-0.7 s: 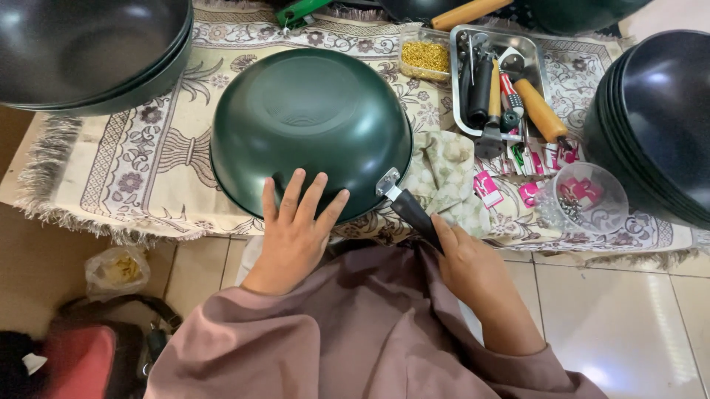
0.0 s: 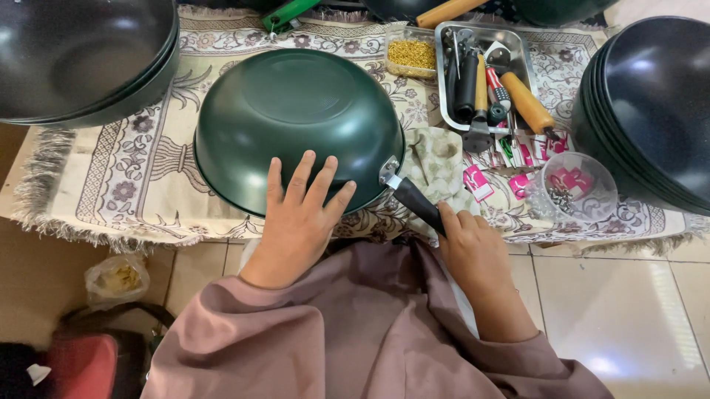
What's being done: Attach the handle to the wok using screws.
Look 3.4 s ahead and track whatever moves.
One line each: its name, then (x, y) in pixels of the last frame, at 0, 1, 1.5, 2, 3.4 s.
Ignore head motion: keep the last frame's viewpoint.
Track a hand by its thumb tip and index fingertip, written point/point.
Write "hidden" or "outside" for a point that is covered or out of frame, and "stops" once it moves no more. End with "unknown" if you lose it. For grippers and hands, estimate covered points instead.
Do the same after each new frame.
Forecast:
left hand: (327, 202)/(350, 185) (330, 190)/(351, 178) (329, 190)/(347, 182) (338, 187)/(350, 185) (328, 196)/(347, 179)
right hand: (441, 231)/(442, 203) (414, 210)/(423, 186) (395, 160)/(396, 152) (399, 161)/(401, 158) (436, 213)/(433, 186)

